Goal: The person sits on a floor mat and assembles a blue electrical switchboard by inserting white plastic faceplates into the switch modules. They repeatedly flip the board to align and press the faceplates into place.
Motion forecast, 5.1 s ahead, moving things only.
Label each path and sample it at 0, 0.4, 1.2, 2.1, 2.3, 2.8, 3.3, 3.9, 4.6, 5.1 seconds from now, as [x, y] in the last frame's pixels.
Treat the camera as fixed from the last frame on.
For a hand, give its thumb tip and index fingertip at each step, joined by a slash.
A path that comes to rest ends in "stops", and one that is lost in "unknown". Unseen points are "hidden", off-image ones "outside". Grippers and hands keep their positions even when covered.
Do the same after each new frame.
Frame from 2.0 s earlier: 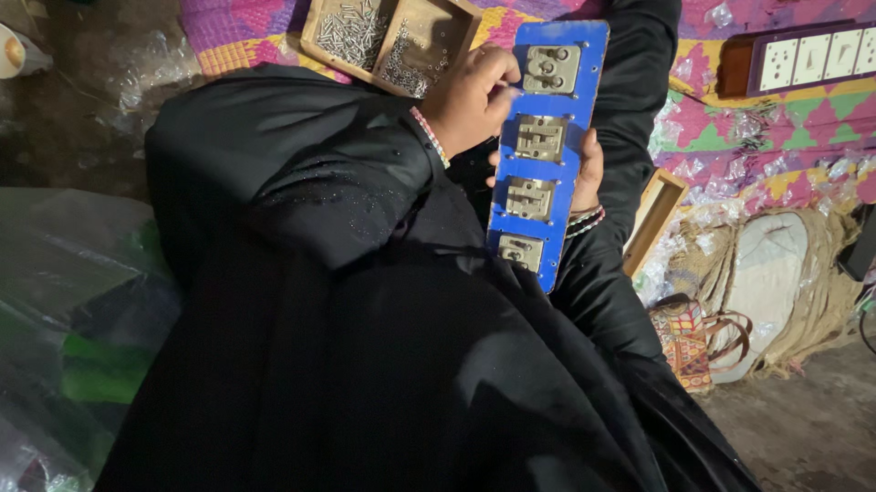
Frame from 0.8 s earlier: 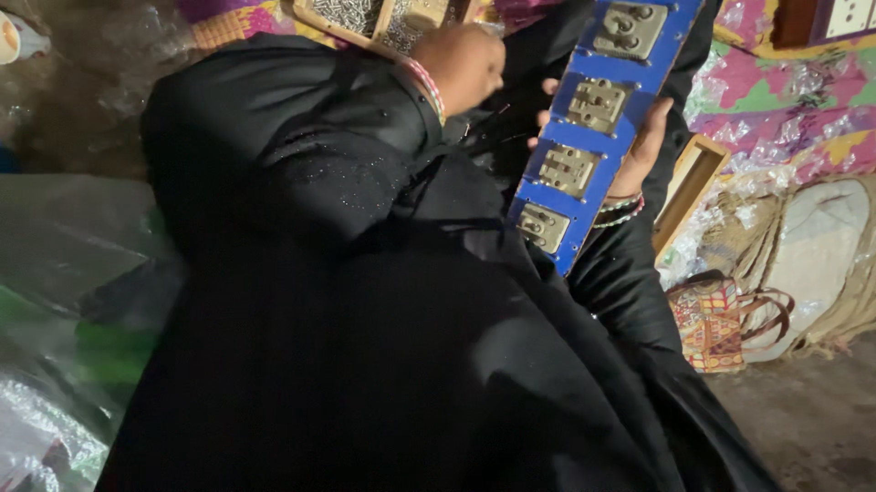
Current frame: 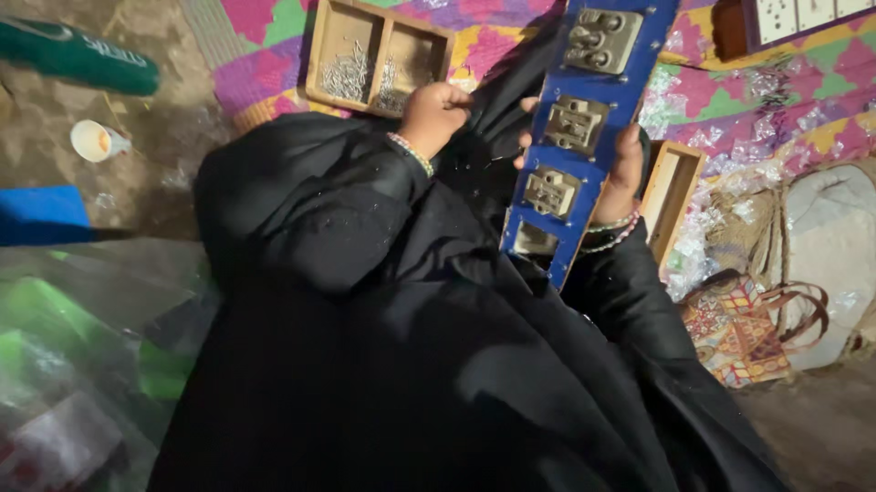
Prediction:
blue switchboard panel: [575, 134] [577, 124] [557, 190] [543, 175] [541, 175] [524, 170] [590, 173] [562, 188] stops
left hand: [467, 110]/[469, 99] [447, 93]/[447, 86] [479, 123]/[478, 115] [457, 124]/[463, 96] [458, 126]/[470, 100] [458, 115]/[476, 103] [430, 118]/[425, 105] [415, 78]/[415, 76] [470, 72]/[469, 70] [505, 98]/[501, 98]
right hand: [641, 124]/[555, 86] [561, 170]/[586, 76] [519, 223]/[521, 142] [501, 213]/[526, 136] [489, 218]/[521, 131] [491, 201]/[517, 105] [629, 94]/[575, 80] [595, 103]/[517, 109] [605, 102]/[523, 106] [603, 105]/[514, 111]

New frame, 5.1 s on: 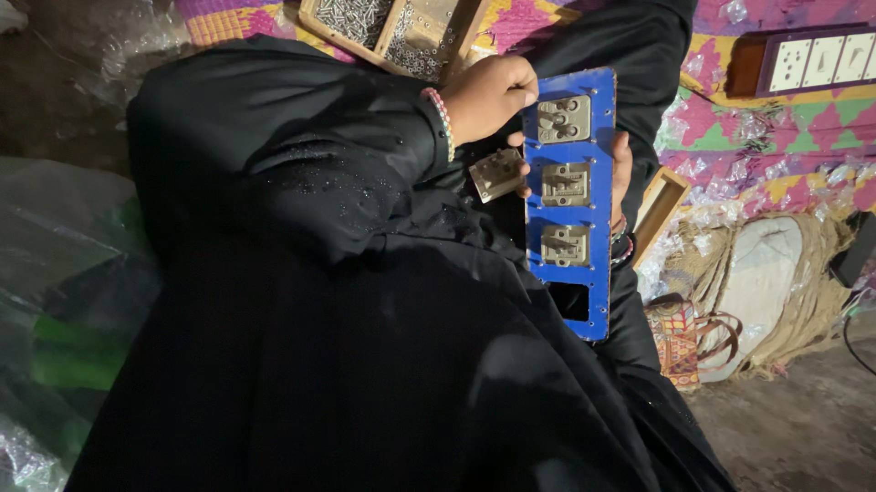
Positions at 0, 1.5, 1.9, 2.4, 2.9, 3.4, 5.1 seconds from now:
blue switchboard panel: [568, 205] [567, 205] [567, 205] [566, 204] [567, 206] [566, 209] [550, 207]
left hand: [531, 97]/[526, 96] [527, 102]/[532, 101] [526, 97]/[532, 100] [527, 100]/[533, 100] [528, 89]/[534, 78] [529, 96]/[538, 80] unknown
right hand: [628, 133]/[537, 114] [625, 133]/[538, 118] [627, 132]/[547, 121] [628, 134]/[545, 121] [628, 135]/[540, 120] [629, 140]/[540, 121] [588, 145]/[526, 133]

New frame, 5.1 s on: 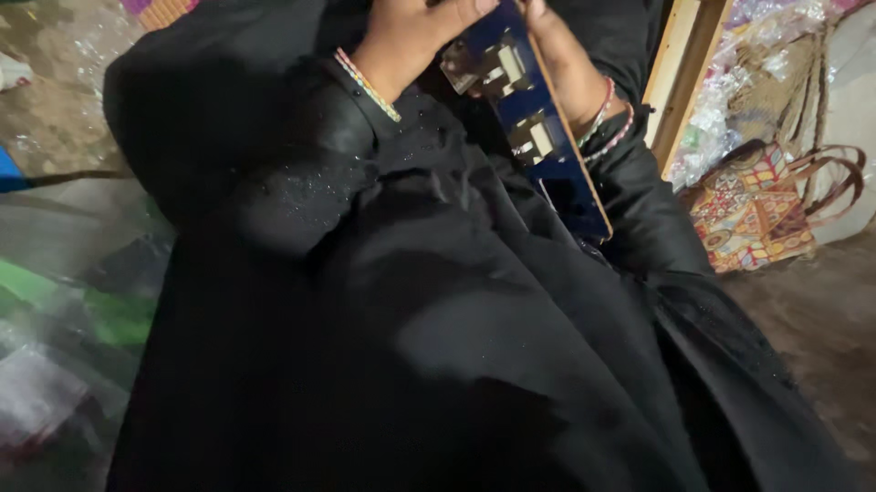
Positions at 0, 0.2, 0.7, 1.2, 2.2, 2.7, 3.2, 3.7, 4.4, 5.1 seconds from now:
blue switchboard panel: [526, 102] [528, 85] [520, 68] [601, 11] [568, 37] [557, 67] [549, 71] [564, 65] [559, 56] [576, 66]
white socket module: [461, 68] [461, 68] [461, 68] [450, 25] outside [533, 94] [559, 121] [589, 120] [582, 121] [589, 115]
right hand: [537, 6]/[468, 25] [538, 66]/[495, 2] [549, 212]/[561, 94] [588, 150]/[673, 44] [579, 162]/[653, 72] [572, 152]/[673, 85] [556, 156]/[682, 99] [563, 156]/[693, 106] [568, 152]/[671, 95] [564, 162]/[704, 121]

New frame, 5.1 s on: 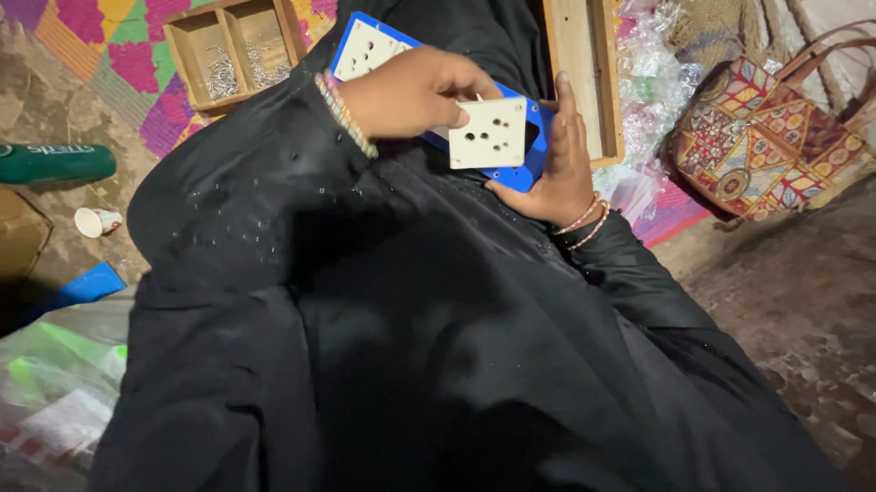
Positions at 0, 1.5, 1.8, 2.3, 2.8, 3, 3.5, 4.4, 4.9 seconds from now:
white socket module: [487, 133] [508, 150] [513, 150] [519, 151] [520, 149] [518, 148] [516, 148] [517, 129] [525, 118]
left hand: [466, 120]/[498, 99] [477, 167]/[535, 110] [477, 173]/[535, 108] [481, 171]/[536, 108] [485, 172]/[537, 109] [486, 169]/[537, 106] [485, 174]/[534, 107] [477, 175]/[523, 113] [486, 161]/[520, 103]
right hand: [489, 180]/[564, 110] [484, 186]/[576, 122] [486, 187]/[572, 108] [488, 183]/[573, 110] [487, 181]/[570, 123] [488, 181]/[570, 115] [490, 178]/[569, 119] [491, 172]/[559, 82] [499, 168]/[547, 68]

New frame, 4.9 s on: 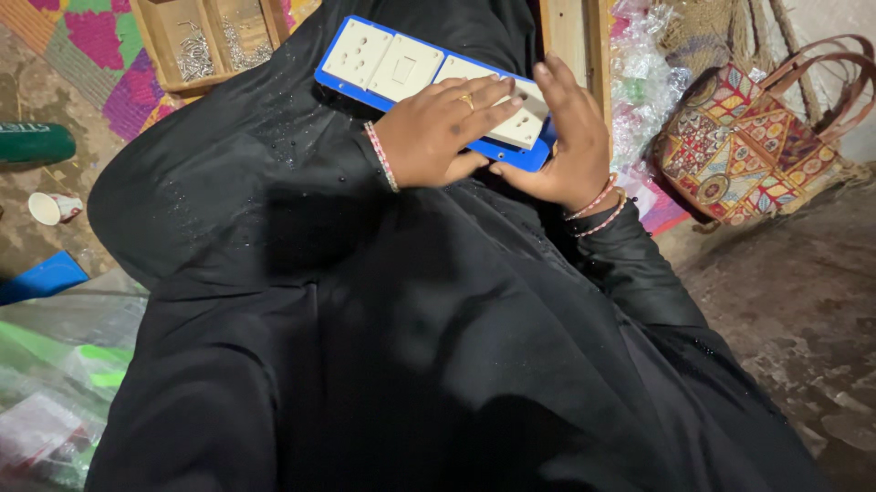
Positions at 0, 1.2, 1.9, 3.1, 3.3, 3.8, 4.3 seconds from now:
blue switchboard panel: [438, 93] [436, 94] [433, 93] [393, 87] [381, 95] [453, 43] [392, 79]
white socket module: [519, 115] [514, 107] [514, 111] [493, 134] [483, 143] [516, 101] [471, 148]
left hand: [480, 158]/[514, 99] [462, 123]/[505, 98] [469, 144]/[498, 115] [416, 141]/[456, 61] [408, 143]/[448, 70] [333, 107]/[319, 78] [307, 119]/[309, 118]
right hand: [493, 164]/[541, 65] [489, 159]/[531, 59] [492, 157]/[532, 60] [482, 188]/[514, 86] [471, 189]/[484, 92] [478, 137]/[533, 48] [450, 179]/[484, 106]

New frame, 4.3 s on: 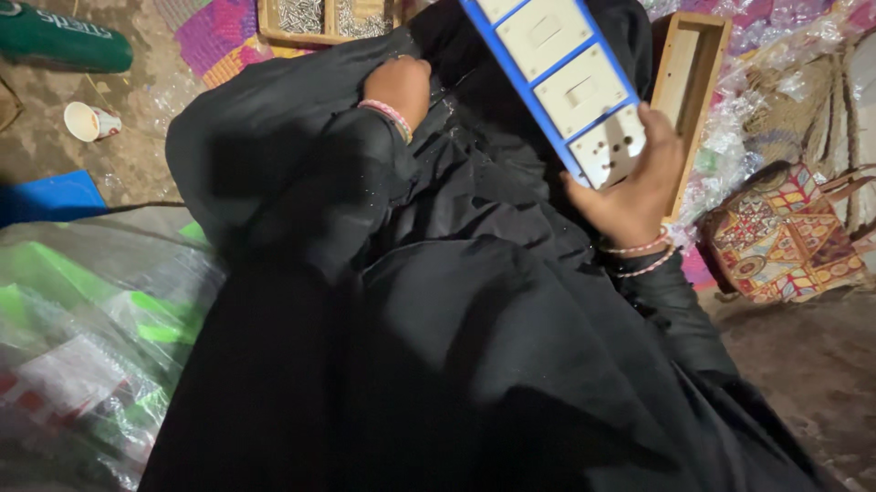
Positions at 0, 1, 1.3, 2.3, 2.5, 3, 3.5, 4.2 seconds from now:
blue switchboard panel: [558, 61] [512, 75] [520, 73] [525, 74] [521, 72] [523, 72] [532, 97] [528, 69]
white socket module: [610, 148] [576, 145] [579, 144] [584, 145] [581, 145] [582, 146] [592, 146] [596, 138]
left hand: [417, 78]/[418, 79] [437, 54]/[445, 43] [577, 112]/[582, 112] [581, 130]/[589, 111] [570, 139]/[593, 105] [567, 138]/[597, 106] [562, 128]/[594, 114] [377, 58]/[374, 55]
right hand: [572, 172]/[646, 111] [551, 166]/[592, 141] [554, 166]/[591, 139] [554, 165]/[593, 140] [554, 165]/[592, 141] [552, 166]/[592, 141] [566, 183]/[610, 127] [561, 174]/[618, 116]

